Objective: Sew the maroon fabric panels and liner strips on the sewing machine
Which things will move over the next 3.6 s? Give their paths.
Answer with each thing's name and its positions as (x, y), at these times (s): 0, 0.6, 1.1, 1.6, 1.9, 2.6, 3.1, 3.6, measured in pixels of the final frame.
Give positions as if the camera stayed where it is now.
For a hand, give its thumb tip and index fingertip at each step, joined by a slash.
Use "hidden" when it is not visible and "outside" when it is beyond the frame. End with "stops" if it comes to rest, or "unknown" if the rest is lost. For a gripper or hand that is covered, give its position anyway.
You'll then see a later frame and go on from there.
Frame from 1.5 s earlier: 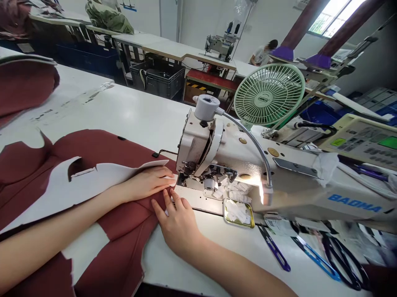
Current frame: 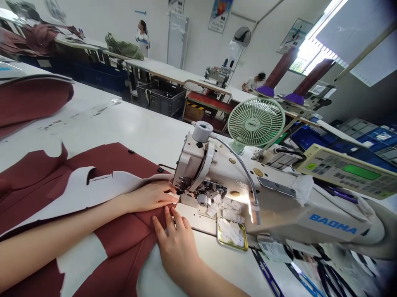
maroon fabric cover with white-backed strip: (93, 191) (82, 203) (67, 193) (88, 194) (103, 185) (109, 185) (109, 186) (107, 188)
left hand: (172, 199)/(177, 202) (63, 169)/(104, 159) (164, 207)/(175, 202) (169, 195)/(175, 201) (170, 195)/(175, 200) (175, 198)/(173, 202) (171, 193)/(173, 198) (171, 196)/(170, 202)
right hand: (158, 236)/(155, 216) (162, 229)/(157, 212) (172, 221)/(157, 209) (162, 231)/(159, 216) (163, 236)/(160, 217) (167, 223)/(164, 207) (165, 225)/(164, 208) (167, 221)/(166, 205)

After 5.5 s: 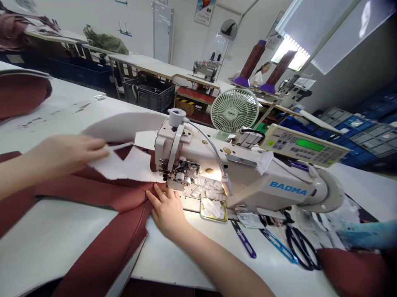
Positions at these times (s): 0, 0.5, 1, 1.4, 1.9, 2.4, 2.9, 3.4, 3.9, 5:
maroon fabric cover with white-backed strip: (99, 191) (67, 189) (53, 186) (104, 177) (97, 176) (90, 178) stops
small white label: hidden hidden hidden hidden (207, 205) (161, 192) (161, 189) stops
right hand: (151, 208)/(147, 191) (159, 203)/(150, 191) (163, 205)/(151, 190) (209, 214)/(204, 211) (214, 208)/(212, 208) (165, 193)/(162, 196) (166, 188)/(165, 195) (164, 183)/(163, 188) (158, 185)/(163, 189) (162, 185)/(164, 190)

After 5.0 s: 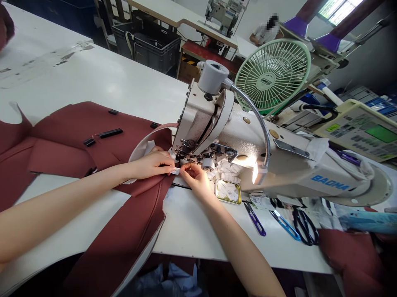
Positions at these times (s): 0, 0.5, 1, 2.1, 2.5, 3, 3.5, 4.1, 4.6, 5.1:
maroon fabric cover with white-backed strip: (90, 155) (89, 155) (92, 157) (94, 159) (95, 157) (97, 158) (99, 159) (101, 159) (104, 162) (106, 161)
left hand: (175, 168)/(166, 174) (170, 166)/(169, 166) (168, 161)/(169, 165) (172, 165)/(168, 168) (171, 166)/(169, 170) (172, 165)/(174, 168) (172, 166)/(173, 171) (174, 166)/(172, 172) (175, 160)/(170, 168) (171, 166)/(170, 171)
right hand: (179, 170)/(181, 173) (182, 169)/(181, 172) (179, 164)/(179, 165) (180, 164)/(179, 166) (178, 175)/(176, 167) (173, 183)/(172, 169) (173, 179)/(173, 171) (173, 177)/(174, 172) (173, 179)/(172, 168) (170, 179)/(171, 176)

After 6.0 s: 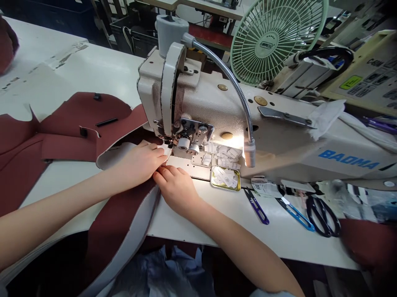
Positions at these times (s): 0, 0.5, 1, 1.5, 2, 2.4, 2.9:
left hand: (158, 159)/(161, 163) (162, 155)/(163, 154) unknown
right hand: (160, 177)/(158, 175) (166, 173)/(163, 172) (170, 187)/(163, 186) (168, 185)/(166, 185) (168, 191)/(168, 186) (170, 183)/(167, 175) (167, 177)/(166, 165)

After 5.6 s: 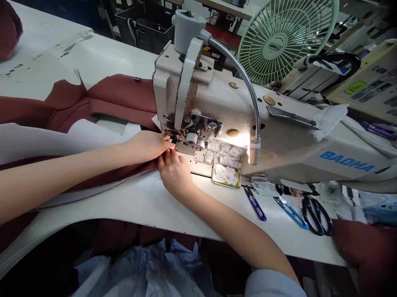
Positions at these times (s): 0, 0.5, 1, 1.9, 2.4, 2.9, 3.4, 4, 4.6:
maroon fabric cover with white-backed strip: (71, 128) (71, 125) (73, 123) (74, 126) (76, 124) (77, 126) (79, 126) (76, 133) (73, 127)
right hand: (164, 163)/(163, 153) (161, 161)/(162, 151) (150, 163)/(152, 158) (164, 163)/(163, 157) (161, 163)/(160, 160) (128, 187)/(128, 186) (135, 185)/(135, 181) (155, 184)/(147, 178) (162, 183)/(156, 172)

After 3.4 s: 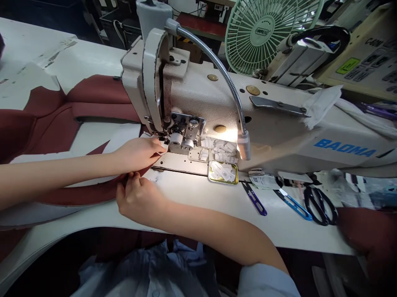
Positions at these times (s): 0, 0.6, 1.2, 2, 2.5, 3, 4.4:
maroon fabric cover with white-backed strip: (62, 136) (59, 143) (55, 137) (57, 131) (56, 123) (56, 120) (61, 111)
left hand: (159, 154)/(163, 153) (157, 149)/(161, 153) (155, 157)/(156, 159) (154, 158)/(158, 158) (148, 162)/(151, 166) (152, 158)/(155, 158) (153, 155)/(156, 158)
right hand: (128, 190)/(128, 185) (148, 188)/(141, 181) (156, 185)/(149, 175) (156, 182)/(151, 173) (154, 182)/(148, 172) (155, 189)/(147, 176) (155, 179)/(152, 170)

